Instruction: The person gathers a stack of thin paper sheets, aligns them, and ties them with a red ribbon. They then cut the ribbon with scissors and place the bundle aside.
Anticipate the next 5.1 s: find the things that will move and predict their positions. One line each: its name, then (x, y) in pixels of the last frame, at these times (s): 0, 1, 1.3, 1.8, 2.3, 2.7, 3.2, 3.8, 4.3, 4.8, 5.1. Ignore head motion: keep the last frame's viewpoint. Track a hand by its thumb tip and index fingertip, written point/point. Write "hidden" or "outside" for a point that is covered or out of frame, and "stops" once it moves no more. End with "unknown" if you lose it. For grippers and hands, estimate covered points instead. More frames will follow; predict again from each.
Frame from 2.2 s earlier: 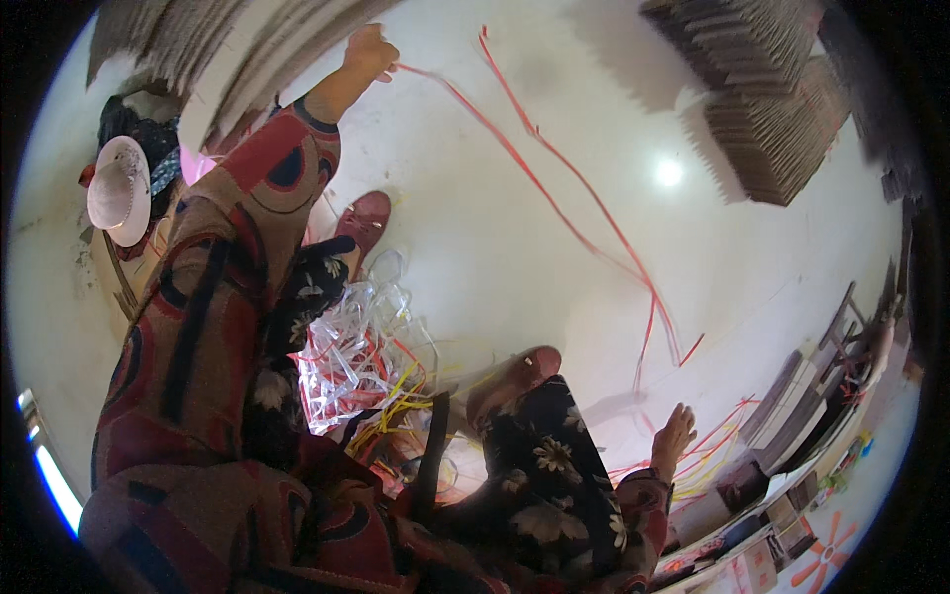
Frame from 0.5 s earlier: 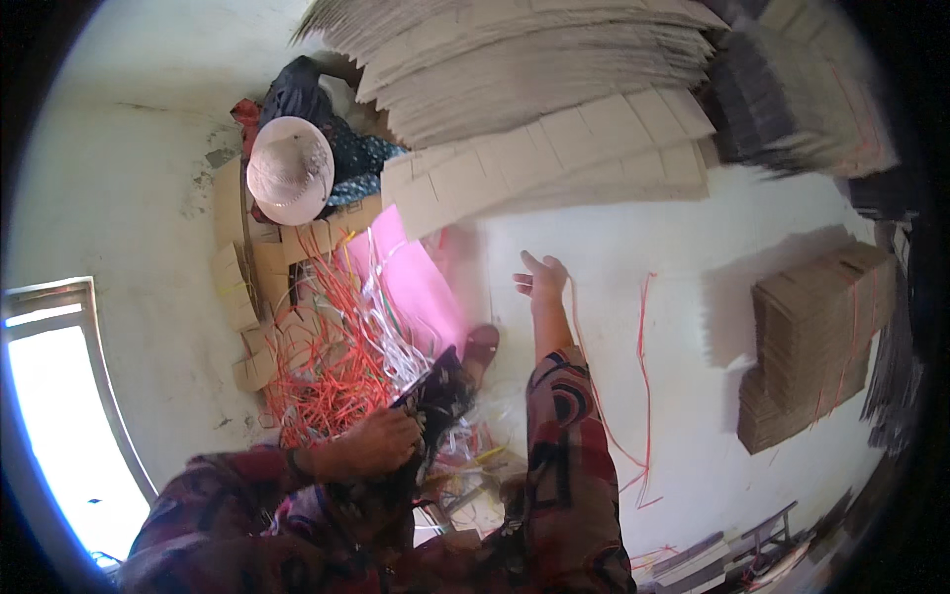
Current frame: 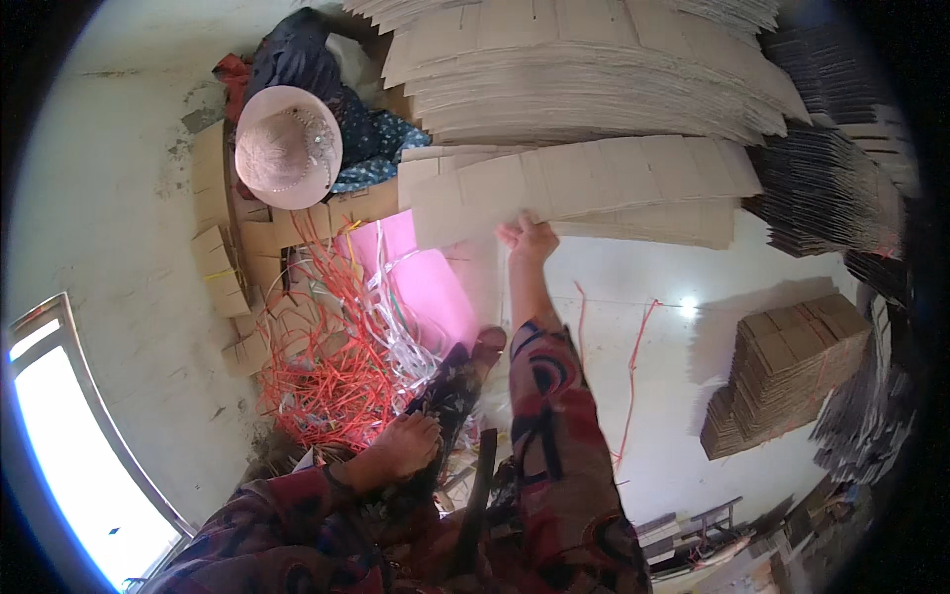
stack of brown cardboard sheets: (579, 62) (579, 62) (579, 62) (629, 89) (630, 86) (610, 89) (616, 84) (620, 96) (612, 98) (600, 96) (605, 89)
left hand: (436, 448)/(436, 431) (551, 90)/(570, 3) (529, 72)/(580, 14) (523, 62)/(584, 15) (518, 48)/(584, 8) (496, 33)/(552, 4) (508, 32)/(571, 6) (481, 23)/outside (472, 15)/outside (457, 15)/outside (512, 35)/(572, 12)
right hand: (521, 212)/(526, 212) (633, 151)/(627, 150) (618, 128)/(621, 128) (597, 124)/(605, 130) (607, 122)/(606, 127) (613, 123)/(618, 131) (626, 119)/(628, 123) (632, 120)/(638, 125) (645, 116)/(636, 130) (625, 108)/(618, 113) (644, 123)/(621, 110)

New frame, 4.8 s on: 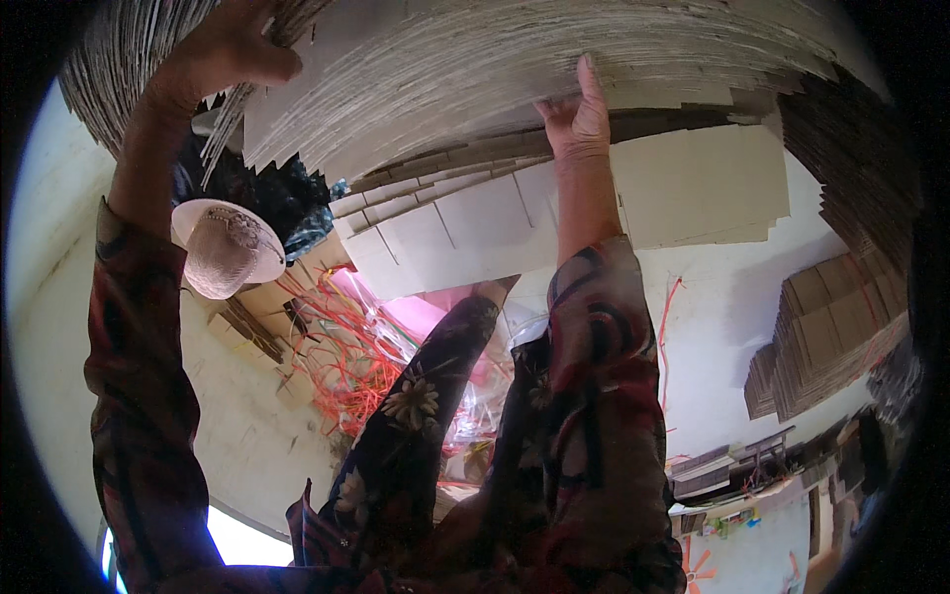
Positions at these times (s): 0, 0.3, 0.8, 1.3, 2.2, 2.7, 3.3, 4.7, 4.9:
stack of brown cardboard sheets: (534, 52) (531, 48) (608, 190) (696, 572) (642, 574) (663, 463) (600, 401) (636, 401) (636, 404)
left hand: (254, 69)/outside (306, 85)/outside (218, 346)/(114, 210) unknown
right hand: (581, 57)/(578, 54) (620, 72)/(581, 49) (549, 112)/(518, 86) (579, 453)/(559, 434) (605, 540)/(605, 525) (650, 455)/(646, 437) (622, 410)/(630, 396) (600, 404)/(630, 398) (594, 398)/(622, 392)

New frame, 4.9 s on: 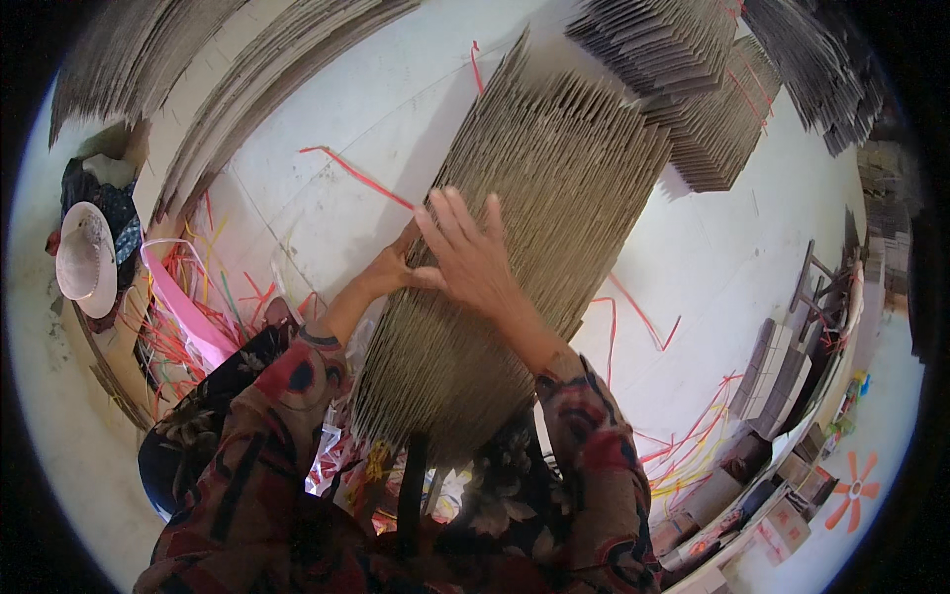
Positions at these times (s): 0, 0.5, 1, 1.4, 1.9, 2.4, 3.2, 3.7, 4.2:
left hand: (437, 289)/(418, 211) (403, 258)/(407, 205) (389, 233)/(396, 187) (415, 271)/(418, 216) (413, 273)/(413, 215) (393, 258)/(385, 195) (434, 299)/(402, 221) (424, 295)/(403, 220) (417, 293)/(399, 219)

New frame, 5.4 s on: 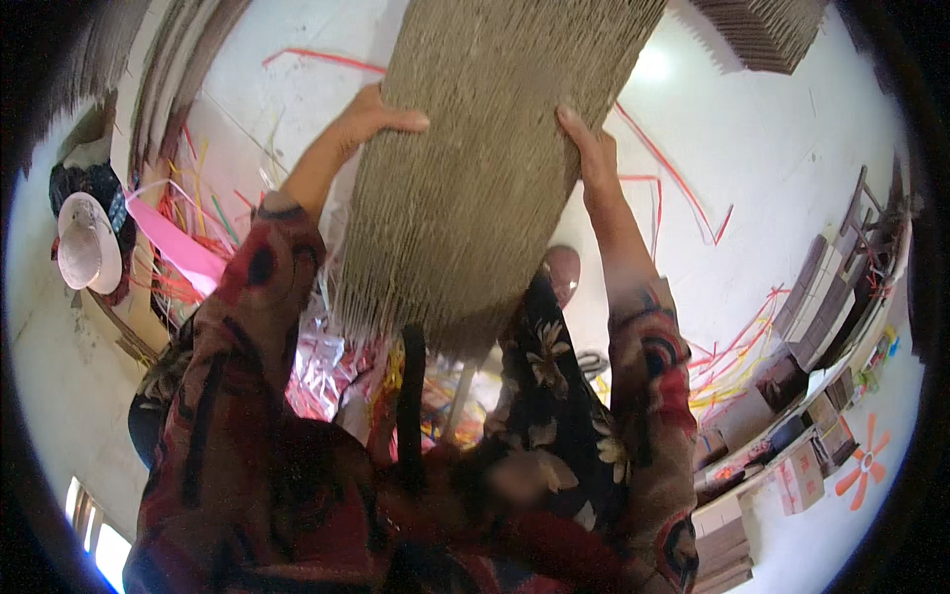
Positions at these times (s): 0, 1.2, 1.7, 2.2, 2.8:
stack of brown cardboard sheets: (482, 134) (280, 428) (349, 203) (344, 364) (450, 261)
left hand: (422, 118)/(418, 87) (156, 329)/(97, 203) (255, 327)/(205, 237) (236, 364)/(185, 283) (273, 329)/(230, 249)
right hand: (566, 112)/(563, 112) (554, 568)/(760, 496) (457, 393)/(532, 308) (473, 455)/(527, 413) (489, 386)/(527, 325)

